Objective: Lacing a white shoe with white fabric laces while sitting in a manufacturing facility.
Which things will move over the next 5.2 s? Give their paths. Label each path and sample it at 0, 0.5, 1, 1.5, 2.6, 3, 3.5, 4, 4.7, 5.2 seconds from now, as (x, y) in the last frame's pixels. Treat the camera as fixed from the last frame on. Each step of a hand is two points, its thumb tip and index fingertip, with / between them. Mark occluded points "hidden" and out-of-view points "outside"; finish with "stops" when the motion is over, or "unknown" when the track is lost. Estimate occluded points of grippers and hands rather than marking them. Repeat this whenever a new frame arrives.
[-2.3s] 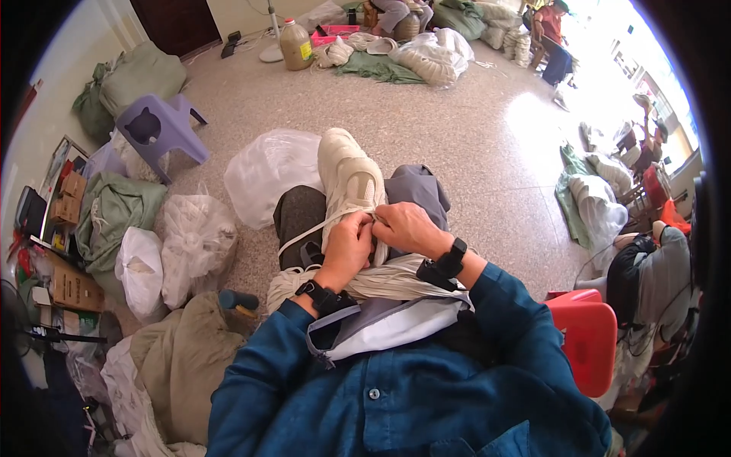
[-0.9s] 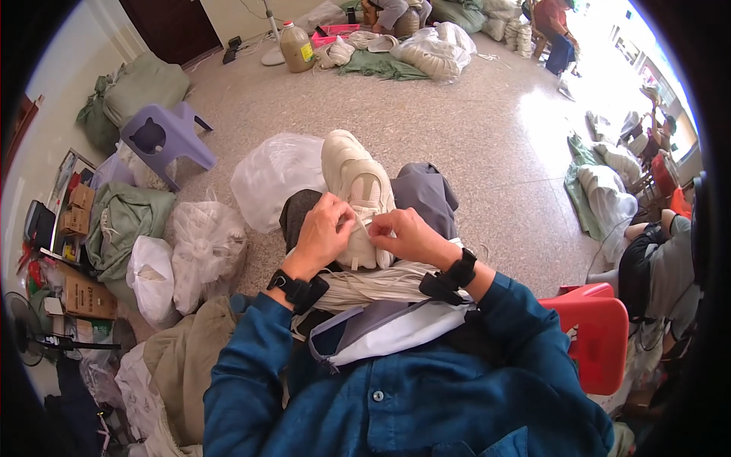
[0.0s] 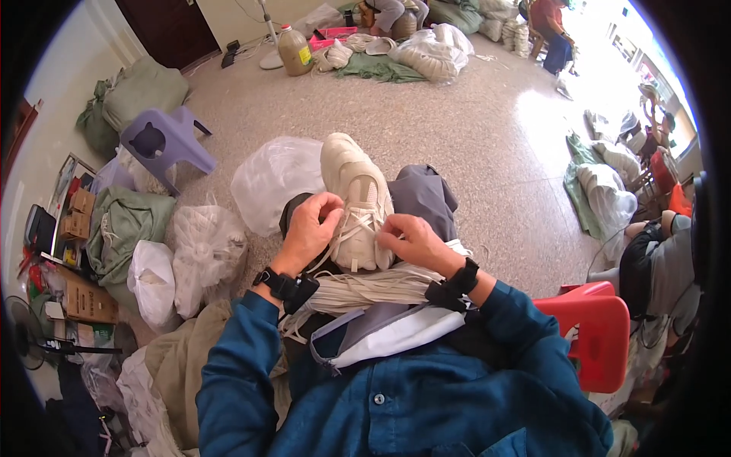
white shoe upper: (361, 213) (362, 212) (363, 221) (359, 214) (355, 208) (357, 211) (354, 210) (354, 212) (357, 211) (351, 199)
white flat shoelace: (359, 222) (358, 221) (361, 224) (363, 220) (351, 213) (360, 219) (350, 219) (335, 260) (352, 222) (342, 214)
left hand: (342, 216)/(340, 209) (354, 221)/(345, 215) (352, 219)/(346, 212) (354, 215)/(352, 206) (330, 213)/(327, 209) (345, 230)/(344, 223) (329, 241)/(327, 238) (230, 356)/(229, 354) (336, 242)/(340, 225) (332, 232)/(342, 214)
right hand: (385, 235)/(387, 235) (360, 206)/(363, 205) (365, 205)/(368, 202) (378, 234)/(381, 228) (372, 225)/(377, 223) (367, 232)/(378, 224) (369, 233)/(375, 224) (376, 233)/(376, 218) (400, 225)/(397, 219) (357, 224)/(350, 208)

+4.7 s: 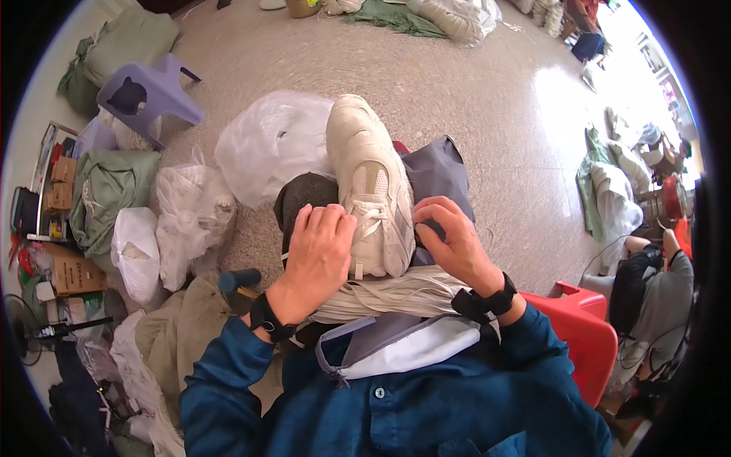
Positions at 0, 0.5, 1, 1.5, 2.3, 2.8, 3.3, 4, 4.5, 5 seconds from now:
white flat shoelace: (365, 219) (355, 212) (393, 202) (401, 206) (375, 204) (373, 208) (375, 207) (383, 212) (402, 218) (376, 218)
left hand: (344, 241)/(351, 223) (342, 236)/(356, 215) (329, 213)/(337, 204) (327, 213)/(328, 207) (347, 206)/(347, 206) (358, 215)/(354, 206) (349, 216)/(354, 202) (349, 215)/(351, 208) (365, 213)/(367, 196) (347, 241)/(352, 231)
right hand: (422, 229)/(419, 220) (371, 224)/(365, 205) (527, 155)/(516, 158) (553, 186)/(546, 186) (400, 235)/(389, 216) (390, 239)/(378, 219) (388, 240)/(371, 222) (406, 240)/(423, 242) (543, 276)/(547, 282) (398, 224)/(413, 227)

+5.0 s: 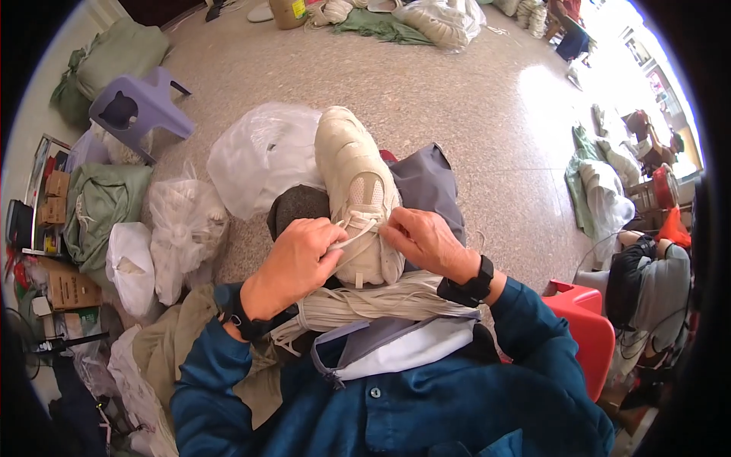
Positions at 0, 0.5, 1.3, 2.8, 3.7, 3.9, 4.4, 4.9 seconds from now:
white flat shoelace: (363, 226) (363, 225) (373, 236) (371, 233) (342, 220) (331, 226) (355, 230) (379, 229)
left hand: (336, 250)/(340, 240) (344, 230)/(345, 223) (347, 233)/(344, 222) (352, 226)/(365, 212) (218, 184)/(246, 159) (151, 222)/(161, 201) (335, 230)/(332, 221) (376, 232)/(376, 222)
right hand: (386, 231)/(400, 233) (386, 237)/(402, 243) (443, 287)/(439, 283) (386, 279)/(396, 278) (383, 273)/(398, 266) (386, 274)/(397, 266) (390, 269)/(404, 266) (405, 264)/(414, 266)

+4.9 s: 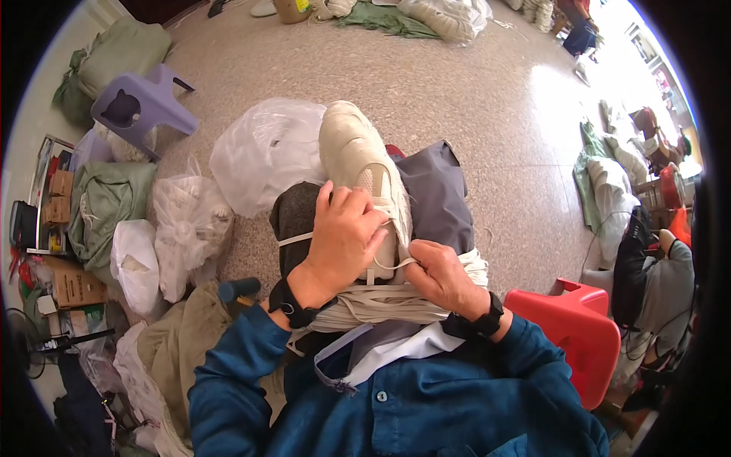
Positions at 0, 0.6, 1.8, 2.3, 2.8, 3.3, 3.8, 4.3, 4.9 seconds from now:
white flat shoelace: (385, 228) (375, 235) (403, 224) (396, 220) (387, 221) (381, 222) (379, 221) (379, 229) (357, 236)
left hand: (382, 231)/(382, 221) (371, 223)/(376, 214) (342, 263)/(342, 245) (399, 269)/(381, 239) (396, 260)/(383, 230) (393, 265)/(384, 232) (385, 255)/(387, 233) (386, 243)/(389, 236) (181, 280)/(182, 282)
right hand: (411, 264)/(421, 266) (402, 264)/(414, 265) (565, 220)/(558, 244) (612, 238)/(605, 239) (504, 229)/(493, 227) (404, 232)/(402, 228) (405, 231)/(406, 223) (397, 258)/(397, 226) (400, 255)/(395, 229)

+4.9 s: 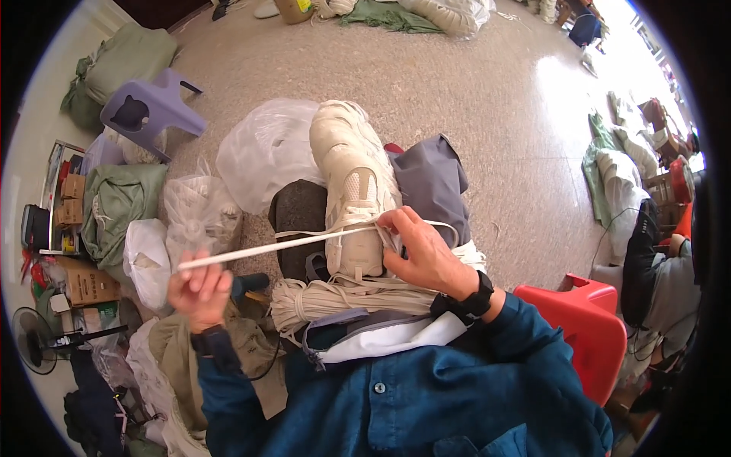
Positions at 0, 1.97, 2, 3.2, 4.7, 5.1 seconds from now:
white flat shoelace: (348, 231) (346, 240) (346, 240) (368, 215) (363, 216) (358, 216)
left hand: (184, 274)/(184, 275) (240, 334)/(236, 334) (244, 334)/(239, 334) (315, 229)/(320, 222) (348, 227)/(343, 221) (339, 234)/(335, 219)
right hand: (391, 249)/(387, 224) (392, 241)/(391, 222) (392, 242)/(391, 222) (513, 157)/(501, 159) (378, 268)/(374, 260) (366, 245)/(365, 234)

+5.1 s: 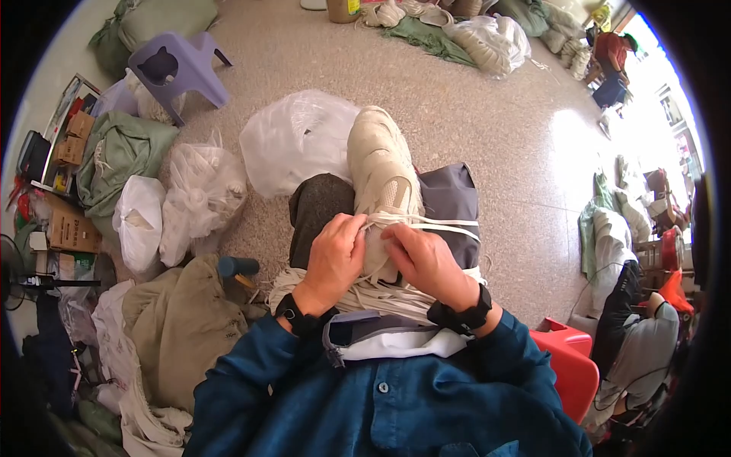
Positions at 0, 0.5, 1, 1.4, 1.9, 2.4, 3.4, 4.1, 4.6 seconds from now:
white flat shoelace: (391, 221) (389, 215) (389, 215) (405, 231) (397, 234) (392, 235) (399, 248) (402, 226) (384, 235)
left hand: (363, 234)/(364, 219) (364, 227)/(363, 224) (369, 230)/(366, 226) (367, 236)/(364, 220) (378, 234)/(376, 226) (364, 237)/(363, 227) (396, 249)/(402, 239) (215, 179)/(239, 161) (173, 228)/(180, 221)
right hand: (390, 250)/(392, 239) (374, 237)/(385, 232) (378, 235)/(390, 234) (534, 260)/(535, 270) (473, 245)/(476, 242) (455, 262)/(461, 273) (408, 276)/(417, 278) (517, 241)/(511, 268) (585, 276)/(579, 283)

